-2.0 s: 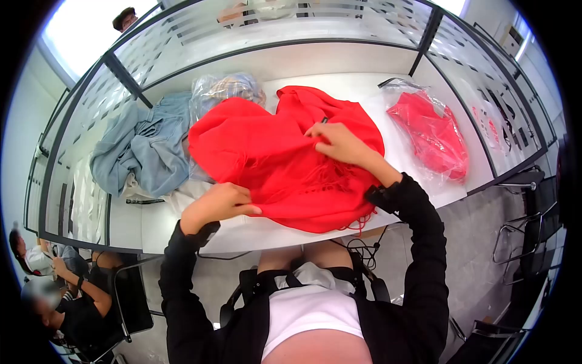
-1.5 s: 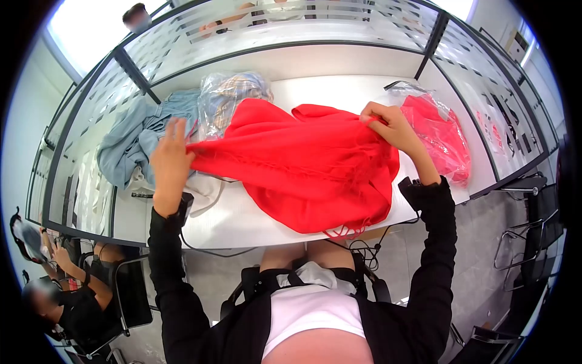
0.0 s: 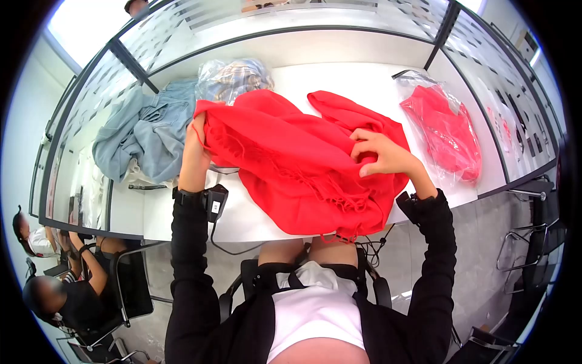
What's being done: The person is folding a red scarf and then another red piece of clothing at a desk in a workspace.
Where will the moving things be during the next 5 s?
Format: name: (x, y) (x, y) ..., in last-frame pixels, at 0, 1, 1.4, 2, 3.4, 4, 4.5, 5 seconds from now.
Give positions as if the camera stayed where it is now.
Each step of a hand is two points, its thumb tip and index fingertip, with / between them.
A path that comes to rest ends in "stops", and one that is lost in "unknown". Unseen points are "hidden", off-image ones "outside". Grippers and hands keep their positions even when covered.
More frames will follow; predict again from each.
left hand: (201, 108)/(219, 105) (187, 109)/(198, 105) (201, 113)/(211, 111) (207, 117)/(217, 115) (211, 122)/(219, 122) (209, 122)/(216, 119) (199, 118)/(206, 116) (200, 116)/(215, 114)
right hand: (359, 177)/(360, 162) (375, 116)/(374, 117) (361, 134)/(364, 120) (362, 136)/(359, 125) (364, 126)/(361, 118) (354, 165)/(350, 143) (382, 128)/(380, 126) (338, 182)/(334, 148)

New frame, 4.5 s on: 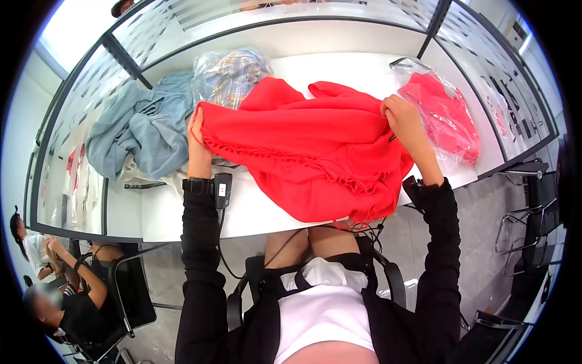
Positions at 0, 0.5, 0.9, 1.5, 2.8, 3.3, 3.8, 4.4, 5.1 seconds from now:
red fringed scarf: (315, 148) (313, 147) (312, 137) (323, 125) (334, 131) (346, 152) (330, 39) (335, 100) (328, 99)
left hand: (199, 109)/(206, 107) (200, 106)/(216, 103) (189, 107)/(202, 106) (202, 111)/(202, 93) (247, 139)/(262, 124) (261, 164)/(274, 153) outside (328, 104)/(334, 89) (232, 63)/(236, 45)
right hand: (388, 111)/(386, 109) (347, 167)/(342, 132) (366, 101)/(362, 98) (397, 62)/(399, 61) (414, 106)/(406, 98) (418, 153)/(410, 140) (453, 34)/(453, 27) (366, 116)/(361, 89) (401, 141)/(401, 127)

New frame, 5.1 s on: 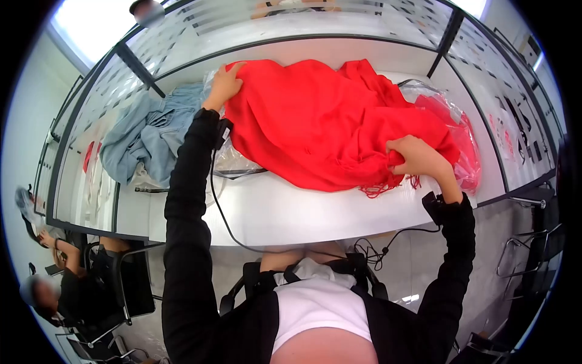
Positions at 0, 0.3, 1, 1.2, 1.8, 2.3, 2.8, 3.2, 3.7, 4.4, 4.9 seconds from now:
red fringed scarf: (327, 123) (329, 123) (327, 123) (325, 123) (321, 122) (319, 122) (320, 122) (322, 122) (324, 124) (324, 122) (304, 132)
left hand: (240, 80)/(244, 62) (241, 76)/(239, 63) (236, 77)/(232, 63) (228, 76)/(230, 61) (216, 68)/(216, 61) (210, 75)/(207, 74) (211, 84)/(217, 78) (210, 82)/(217, 80) (216, 86)/(218, 81) (134, 85)/(131, 83) (168, 120)/(174, 117)
right hand: (395, 169)/(396, 155) (391, 173)/(391, 159) (391, 172)/(381, 157) (391, 167)/(379, 152) (399, 146)/(397, 134) (411, 141)/(405, 129) (401, 149)/(402, 138) (400, 164)/(399, 150) (396, 177)/(397, 170) (453, 111)/(453, 97) (422, 150)/(423, 128)

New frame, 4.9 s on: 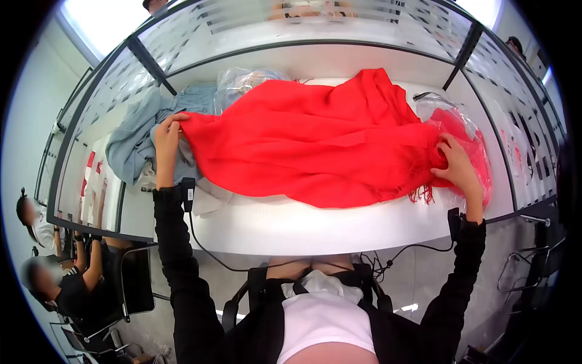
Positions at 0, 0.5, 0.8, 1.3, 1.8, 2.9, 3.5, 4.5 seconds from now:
red fringed scarf: (323, 143) (332, 143) (336, 138) (329, 129) (328, 142) (328, 145) (332, 150) (348, 141)
left hand: (179, 120)/(185, 117) (228, 134)/(240, 125) (217, 117)/(225, 98) (149, 116)/(148, 114) (168, 116)/(169, 115) (187, 128)/(191, 133) (194, 158)/(192, 162) (188, 142)/(194, 149)
right hand: (438, 166)/(440, 144) (366, 201)/(363, 170) (371, 193)/(364, 175) (404, 183)/(402, 168) (396, 192)/(397, 187) (398, 196)/(403, 192) (414, 202)/(417, 198) (443, 176)/(445, 175)

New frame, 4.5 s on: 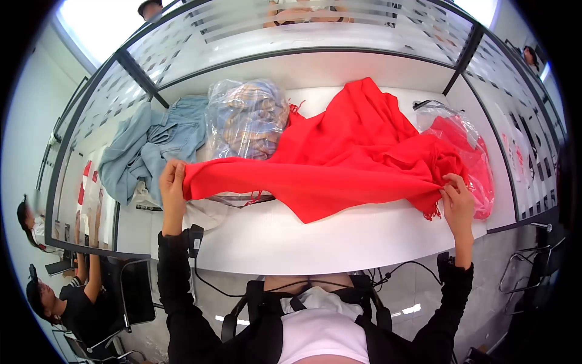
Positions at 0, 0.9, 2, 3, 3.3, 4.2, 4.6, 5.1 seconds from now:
red fringed scarf: (344, 161) (325, 186) (321, 169) (325, 179) (321, 176) (334, 164) (323, 175) (307, 179)
left hand: (178, 163)/(185, 170) (291, 193)/(290, 179) (216, 106)/(222, 106) (274, 124)/(261, 108) (264, 116)/(256, 118) (123, 121)/(126, 123) (208, 116)/(206, 94) (209, 158)/(202, 152)
right hand: (444, 191)/(446, 191) (408, 216)/(407, 197) (437, 186)/(427, 169) (385, 146)/(389, 137) (371, 146)/(376, 131) (463, 100)/(463, 104) (407, 131)/(416, 124) (410, 157)/(422, 155)

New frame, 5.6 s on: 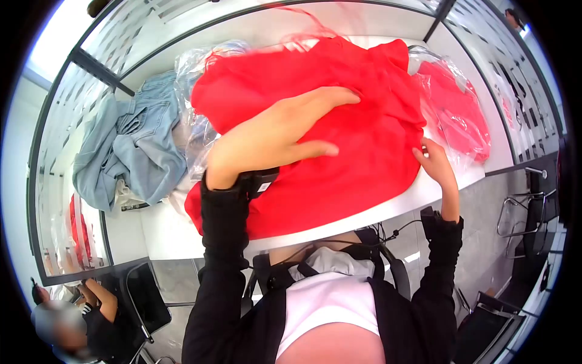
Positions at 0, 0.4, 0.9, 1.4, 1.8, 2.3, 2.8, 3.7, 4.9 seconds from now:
red fringed scarf: (314, 136) (328, 139) (333, 143) (326, 141) (322, 139) (329, 137) (323, 137) (316, 139) (304, 126)
left hand: (324, 135)/(340, 92) (335, 168)/(346, 149) (312, 107)/(313, 97) (313, 103)/(314, 95) (302, 133)/(305, 99) (279, 88)/(278, 80) (287, 78)/(263, 38) (280, 89)/(267, 89) (239, 96)/(243, 83)
right hand: (415, 149)/(418, 146) (430, 161)/(417, 146) (458, 144)/(449, 134) (408, 168)/(389, 141) (402, 159)/(409, 140) (432, 150)/(417, 139) (470, 120)/(460, 112) (413, 165)/(415, 149) (378, 119)/(380, 91)

